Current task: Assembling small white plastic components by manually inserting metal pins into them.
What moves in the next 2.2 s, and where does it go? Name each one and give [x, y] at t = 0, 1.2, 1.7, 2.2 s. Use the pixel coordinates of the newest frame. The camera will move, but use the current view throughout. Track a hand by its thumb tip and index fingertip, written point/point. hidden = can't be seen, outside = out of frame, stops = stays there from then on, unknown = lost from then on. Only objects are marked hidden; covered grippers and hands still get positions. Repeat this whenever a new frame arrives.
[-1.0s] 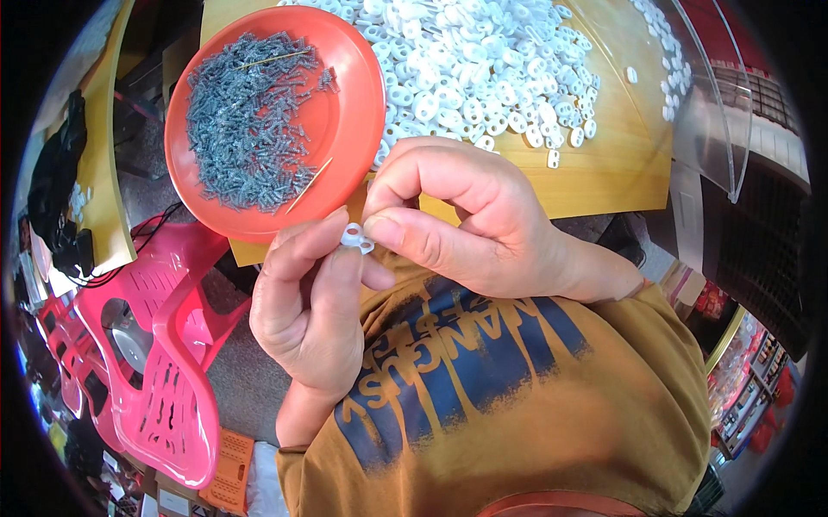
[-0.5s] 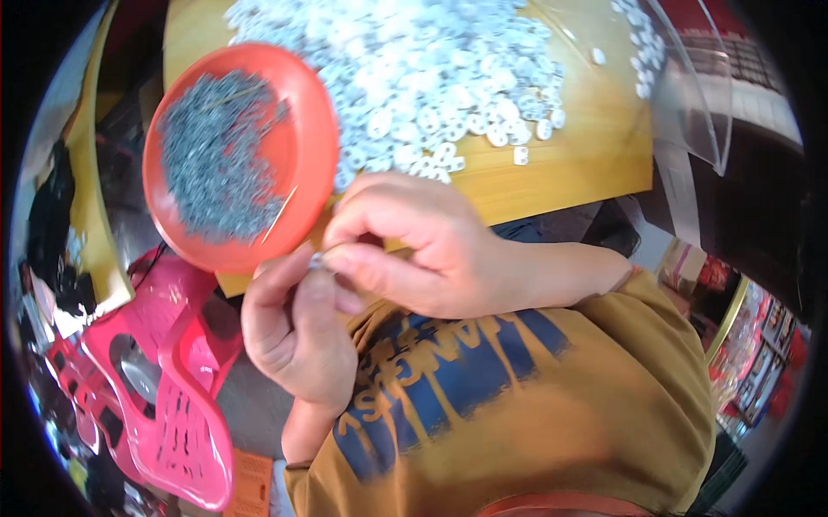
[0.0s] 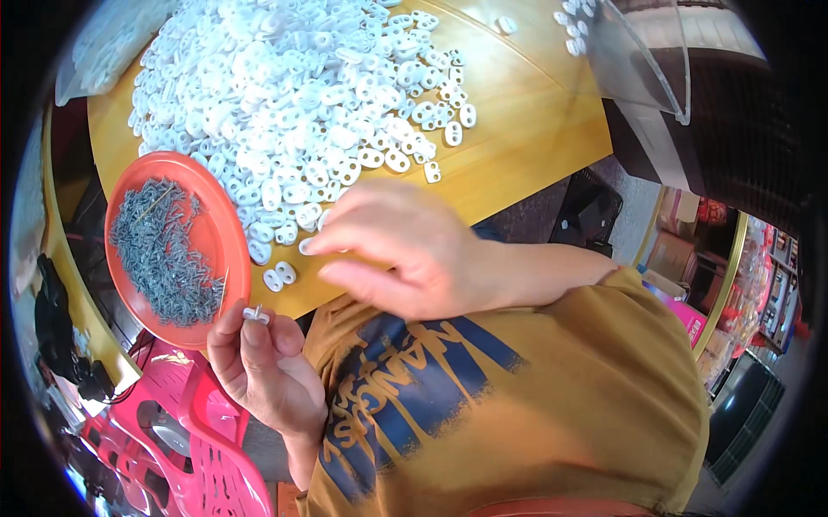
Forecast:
white plastic two-hole piece: [256, 315] [244, 346] [256, 350] [263, 337]
small metal pin: [259, 311] [247, 339] [262, 344] [270, 332]
white plastic two-hole piece: [308, 246] [280, 284] [269, 329] [272, 311]
left hand: [249, 324]/[233, 306] [234, 358]/[223, 333] [243, 365]/[231, 330] [255, 347]/[245, 326]
right hand: [338, 267]/[326, 247] [299, 283]/[287, 276] [288, 334]/[256, 317] [301, 304]/[272, 300]

